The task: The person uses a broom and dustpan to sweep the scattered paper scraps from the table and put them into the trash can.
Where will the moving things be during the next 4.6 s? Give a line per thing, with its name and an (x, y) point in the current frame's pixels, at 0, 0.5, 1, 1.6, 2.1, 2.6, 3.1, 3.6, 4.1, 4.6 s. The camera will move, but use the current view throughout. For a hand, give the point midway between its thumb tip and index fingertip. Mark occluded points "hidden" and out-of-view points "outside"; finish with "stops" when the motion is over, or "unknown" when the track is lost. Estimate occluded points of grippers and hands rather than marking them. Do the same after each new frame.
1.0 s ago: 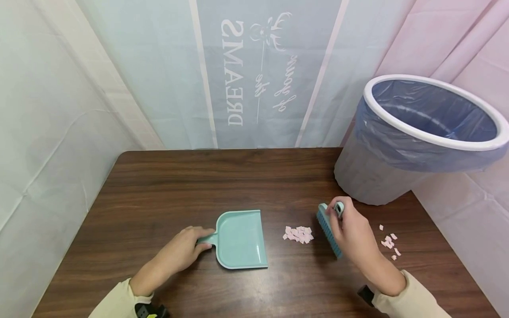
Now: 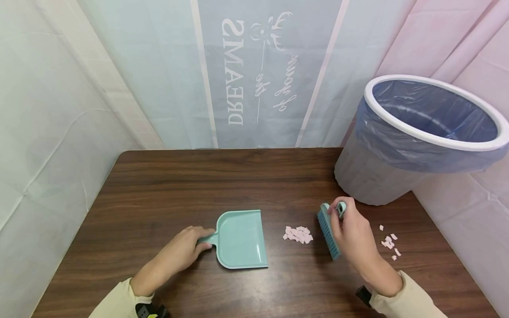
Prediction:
teal hand brush: (332, 228) (313, 221) (295, 221) (275, 235) (267, 235) (277, 227) (271, 234) (269, 233) (283, 232) (313, 229)
pile of pink paper scraps: (298, 234) (297, 235) (282, 235) (263, 235) (252, 238) stops
right hand: (340, 209) (316, 214) (297, 214) (277, 214) (274, 215) (289, 206) (279, 214) (282, 212) (297, 212) (328, 206)

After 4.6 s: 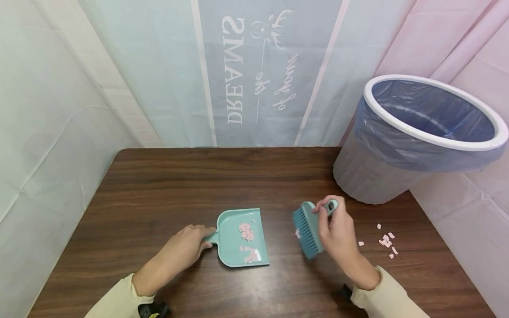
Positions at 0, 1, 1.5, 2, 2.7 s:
mint green dustpan: (241, 238) (245, 238) (252, 227) (264, 183) (290, 114)
teal hand brush: (312, 228) (379, 230) stops
pile of pink paper scraps: (248, 241) (251, 240) (258, 230) (272, 188) (300, 119)
left hand: (216, 241) (220, 238) (227, 224) (235, 179) (260, 107)
right hand: (327, 205) (406, 207) (411, 207) stops

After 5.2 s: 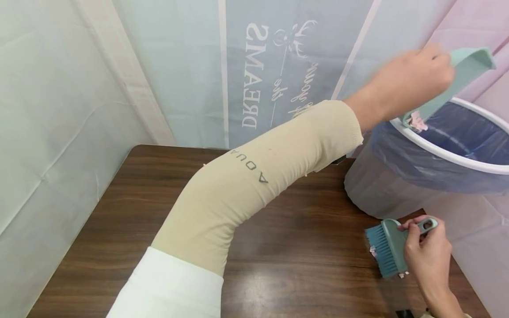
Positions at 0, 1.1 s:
mint green dustpan: (453, 81) (467, 81)
left hand: (445, 67) (454, 41)

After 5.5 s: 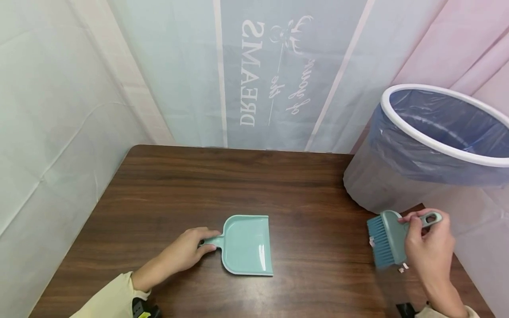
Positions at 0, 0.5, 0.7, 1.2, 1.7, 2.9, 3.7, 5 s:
teal hand brush: (393, 237) (428, 242) (431, 247) (422, 249) (392, 244) (325, 233) (313, 217) (314, 234)
small cluster of pink paper scraps: hidden (396, 254) (396, 254) (396, 254) (380, 253) (313, 243) (305, 244) (303, 245)
right hand: (425, 216) (463, 221) (460, 227) (442, 228) (412, 222) (339, 212) (322, 218) (326, 222)

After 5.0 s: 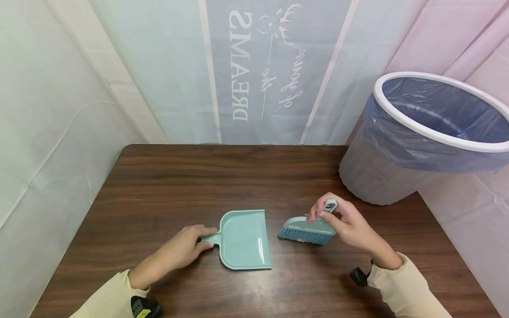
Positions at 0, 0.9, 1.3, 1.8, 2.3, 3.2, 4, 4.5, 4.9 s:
teal hand brush: (309, 227) (325, 216) (313, 217) (288, 232) (272, 233) (272, 229) (276, 228) (304, 223) (348, 223)
small cluster of pink paper scraps: (300, 238) (297, 232) (297, 232) (278, 232) (258, 237) (252, 238) stops
right hand: (322, 215) (329, 208) (317, 212) (294, 212) (283, 214) (285, 212) (287, 211) (319, 203) (369, 199)

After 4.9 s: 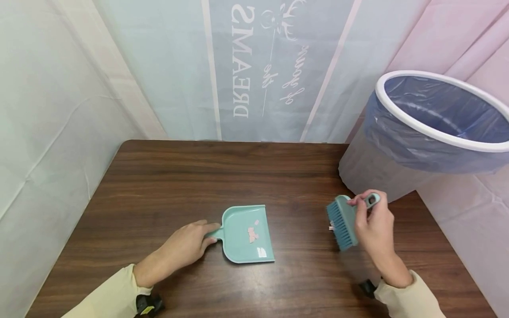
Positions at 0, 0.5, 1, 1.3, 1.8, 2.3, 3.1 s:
mint green dustpan: (246, 234) (246, 234) (247, 232) (248, 230) (251, 221) (260, 194) (287, 133)
teal hand brush: (348, 221) (389, 228) (413, 234) stops
small cluster of pink paper scraps: (253, 234) (253, 234) (254, 232) (255, 230) (258, 222) (267, 195) (296, 135)
left hand: (220, 235) (220, 235) (221, 233) (223, 231) (225, 222) (233, 193) (257, 127)
right hand: (369, 198) (419, 205) (447, 211) stops

